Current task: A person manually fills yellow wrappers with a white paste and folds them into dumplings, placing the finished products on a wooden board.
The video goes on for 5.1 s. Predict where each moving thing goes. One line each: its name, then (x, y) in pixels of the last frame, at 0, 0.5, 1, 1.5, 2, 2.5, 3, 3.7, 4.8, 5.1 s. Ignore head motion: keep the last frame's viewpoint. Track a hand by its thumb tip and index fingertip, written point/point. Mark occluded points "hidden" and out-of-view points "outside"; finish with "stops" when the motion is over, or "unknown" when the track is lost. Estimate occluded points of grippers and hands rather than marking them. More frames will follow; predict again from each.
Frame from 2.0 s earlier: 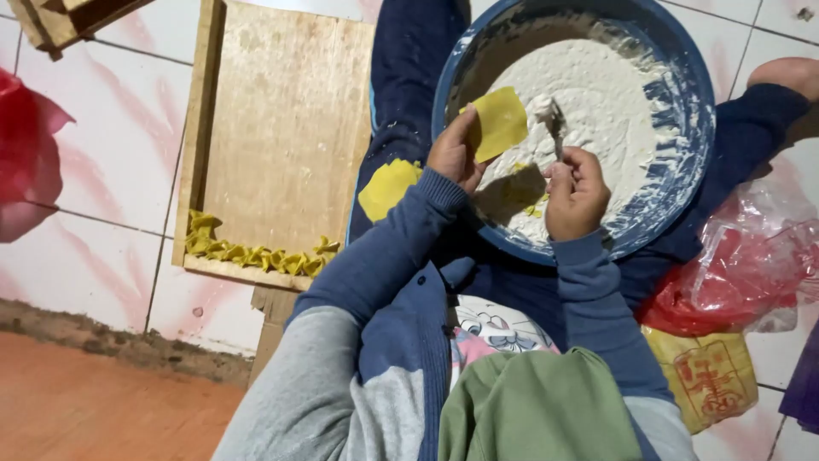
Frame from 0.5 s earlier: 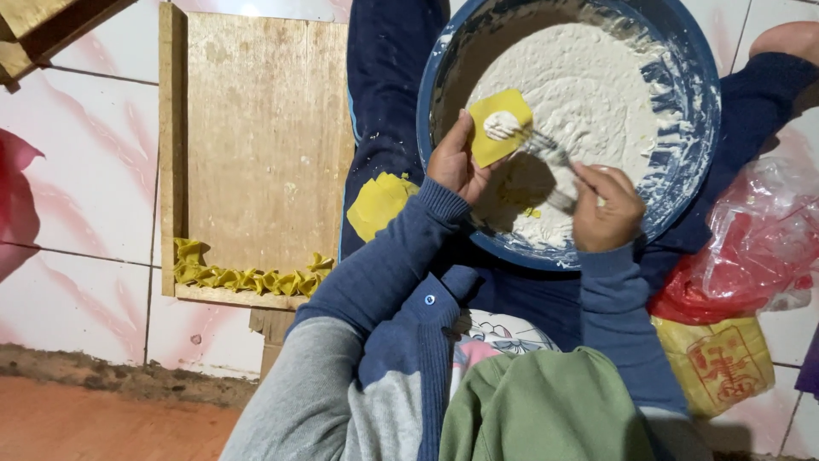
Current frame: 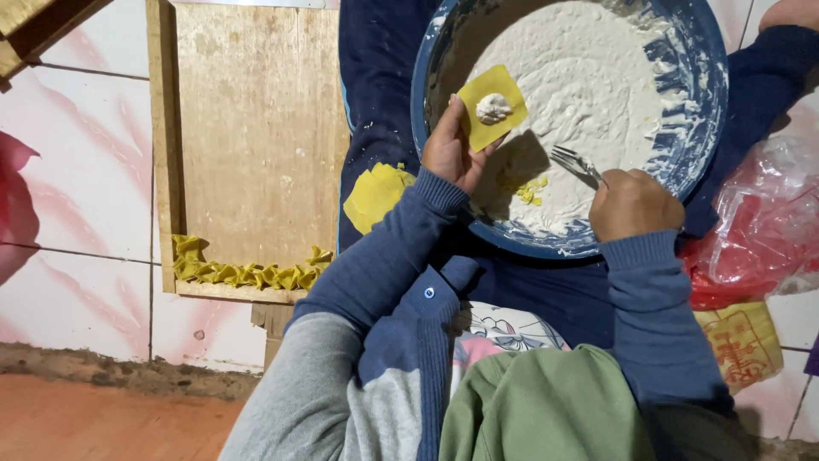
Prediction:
metal fork: (589, 172) (584, 160) (575, 165) (631, 133) (563, 154) (589, 146) (560, 151) (585, 162) (543, 174) (534, 152)
yellow dumpling wrapper: (493, 108) (496, 108) (529, 194) (527, 155) (524, 145) (529, 156) (518, 136) (503, 125) stops
left hand: (453, 100)/(478, 94) (462, 101)/(486, 102) (523, 143)/(532, 164) (500, 116)/(524, 138) (500, 114)/(508, 145) (505, 119)/(504, 149) (486, 109)/(514, 130) (462, 108)/(494, 115) (456, 104)/(492, 90) (469, 104)/(505, 90)
right hand: (614, 185)/(612, 182) (608, 178)/(606, 162) (624, 166)/(603, 156) (676, 151)/(660, 136) (599, 158)/(583, 144) (639, 150)/(620, 136) (597, 163)/(586, 150) (614, 178)/(606, 162) (575, 189)/(561, 172) (565, 171)/(553, 152)

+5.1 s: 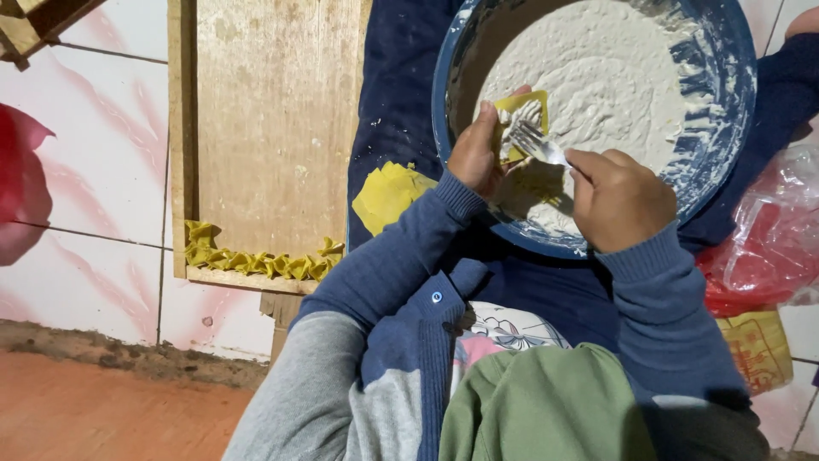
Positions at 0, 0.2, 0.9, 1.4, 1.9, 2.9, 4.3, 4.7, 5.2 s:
metal fork: (553, 154) (549, 157) (590, 117) (579, 109) (570, 143) (588, 153) (539, 152) (569, 167) (572, 140)
yellow dumpling wrapper: (521, 124) (519, 124) (518, 122) (539, 147) (522, 121) (521, 119) (520, 123) (511, 122) (526, 132)
left hand: (488, 102)/(525, 89) (486, 103)/(523, 90) (474, 94)/(514, 89) (490, 116)/(528, 125) (469, 107)/(512, 101) (498, 145)/(505, 124) (479, 122)/(493, 110) (469, 111)/(505, 105) (488, 119)/(505, 120)
right hand: (584, 174)/(573, 155) (584, 178)/(572, 161) (557, 151)/(559, 142) (590, 123)/(583, 112) (607, 166)/(590, 138) (626, 175)/(613, 155) (574, 170)/(552, 157) (611, 188)/(593, 164) (620, 153)/(600, 133)

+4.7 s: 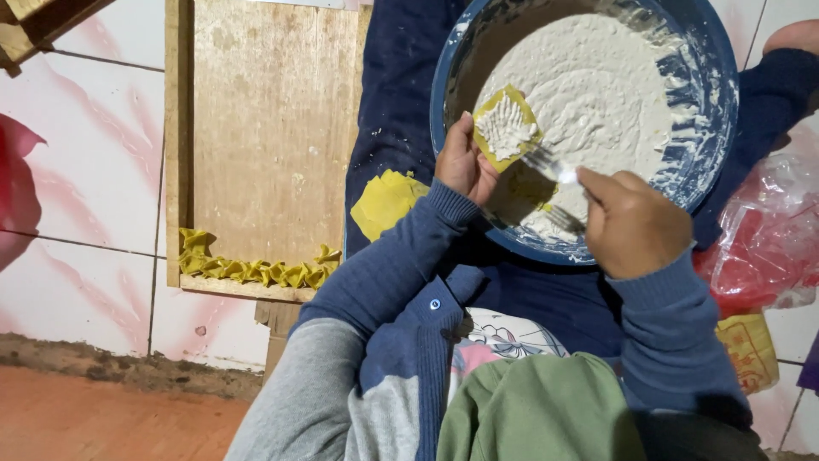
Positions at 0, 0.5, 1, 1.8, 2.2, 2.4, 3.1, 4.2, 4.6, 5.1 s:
metal fork: (563, 173) (566, 146) (619, 151) (586, 155) (567, 161) (571, 158) (593, 166) (593, 156) (617, 157) (596, 162)
yellow dumpling wrapper: (505, 128) (521, 138) (522, 142) (516, 134) (514, 134) (517, 135) (533, 154) (536, 163) (541, 151) (540, 166)
left hand: (464, 118)/(500, 111) (483, 126)/(500, 126) (482, 125)/(501, 130) (472, 115)/(499, 111) (475, 118)/(500, 112) (475, 120)/(499, 114) (486, 117)/(536, 119) (507, 123)/(548, 137) (526, 146)/(544, 138) (540, 161)/(546, 144)
right hand: (605, 194)/(586, 170) (613, 159)/(593, 139) (655, 167)/(646, 145) (594, 174)/(575, 172) (574, 183)/(555, 186) (576, 183)/(558, 185) (559, 171)/(567, 165) (559, 153)/(570, 149) (561, 157)/(574, 147) (551, 169)/(557, 157)

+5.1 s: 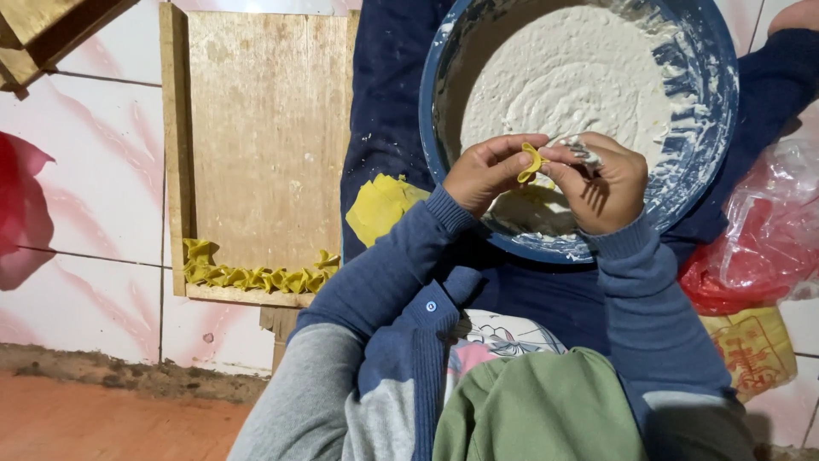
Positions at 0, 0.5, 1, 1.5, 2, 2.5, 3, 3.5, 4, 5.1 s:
metal fork: (585, 156) (575, 161) (628, 152) (610, 142) (610, 140) (595, 145) (596, 145) (576, 149) (577, 166) (544, 180)
yellow dumpling wrapper: (530, 163) (536, 160) (540, 156) (541, 162) (546, 165) (546, 154) (547, 148) (539, 157) (438, 161) (188, 212)
left hand: (530, 158)/(537, 140) (534, 162)/(534, 141) (519, 157)/(535, 141) (526, 160)/(537, 143) (531, 171)/(536, 149) (529, 165)/(535, 140) (539, 171)/(544, 144) (531, 176)/(534, 128) (449, 167)/(441, 150) (185, 209)/(188, 216)
right hand: (540, 165)/(545, 154) (543, 156)/(545, 156) (579, 154)/(584, 139) (561, 163)/(569, 155) (568, 158)/(568, 157) (534, 181)/(564, 154) (560, 165)/(563, 145) (546, 164)/(548, 150) (549, 186)/(539, 177) (525, 181)/(517, 177)

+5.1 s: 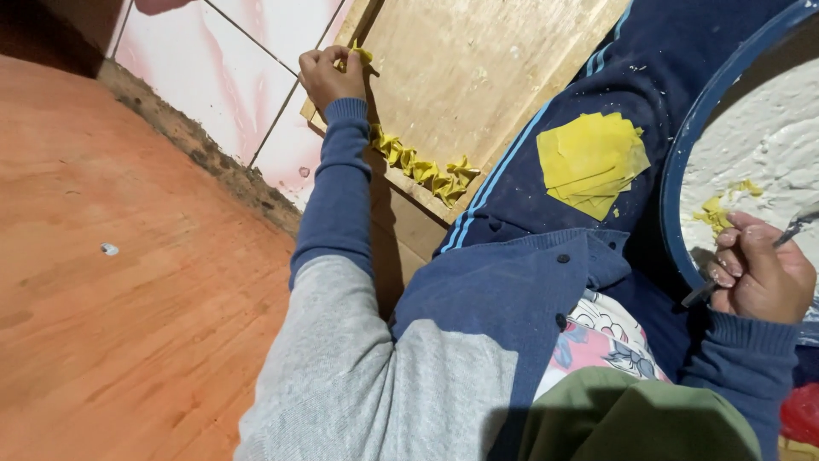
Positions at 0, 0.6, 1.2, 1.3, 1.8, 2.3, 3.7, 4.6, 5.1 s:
metal fork: (783, 238) (791, 234) (789, 246) (783, 244) (762, 245) (765, 252) (720, 276) (718, 274) (712, 251)
yellow dumpling wrapper: (358, 58) (350, 66) (387, 80) stops
yellow dumpling wrapper: (592, 149) (592, 149) (592, 149) (587, 153) (592, 154) (617, 157) (657, 153) stops
left hand: (351, 52)/(350, 61) (360, 56)/(354, 51) (565, 163)/(567, 129) (563, 161)/(564, 131) (568, 155)/(567, 144) (591, 163)/(588, 160) (634, 134)/(667, 121) stops
right hand: (756, 227)/(744, 216) (758, 229)/(746, 217) (753, 261)/(748, 240) (746, 261)/(745, 239) (738, 267)/(741, 248) (772, 280)/(773, 255) (741, 297)/(739, 282) (735, 287)/(736, 274) (727, 269)/(723, 256)

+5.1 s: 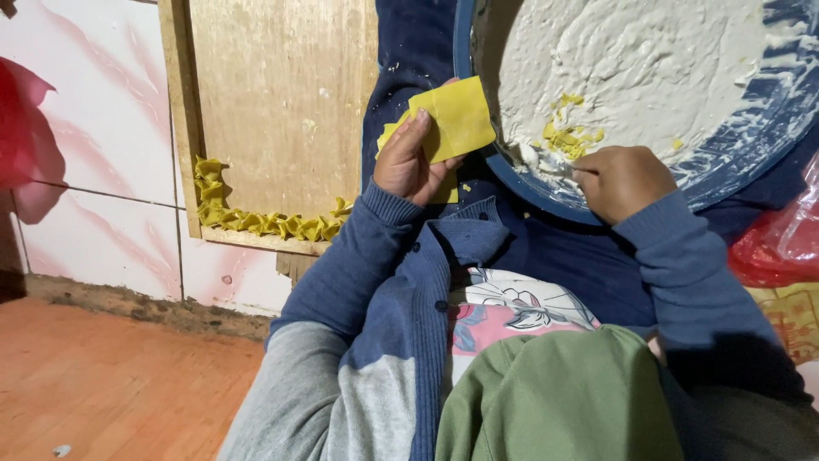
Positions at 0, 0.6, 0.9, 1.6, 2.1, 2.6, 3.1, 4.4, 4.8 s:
metal fork: (567, 166) (570, 159) (552, 137) (532, 152) (584, 155) (587, 153) (609, 124) (547, 149) (578, 146)
yellow dumpling wrapper: (453, 119) (451, 120) (463, 114) (498, 120) (481, 106) (516, 158) (495, 113) (484, 119) (475, 114)
left hand: (425, 113)/(452, 89) (424, 115)/(449, 90) (430, 104)/(459, 79) (455, 103)/(489, 81) (435, 99)/(471, 99) (488, 134)/(513, 148) (452, 107)/(492, 103) (445, 110)/(472, 107) (433, 103)/(460, 100)
right hand: (585, 176)/(578, 166) (589, 179)/(583, 167) (568, 166)/(561, 143) (544, 164)/(539, 157) (611, 176)/(605, 161) (652, 156)/(618, 144) (639, 145)/(637, 128) (575, 162)/(563, 152) (597, 164)/(593, 153)

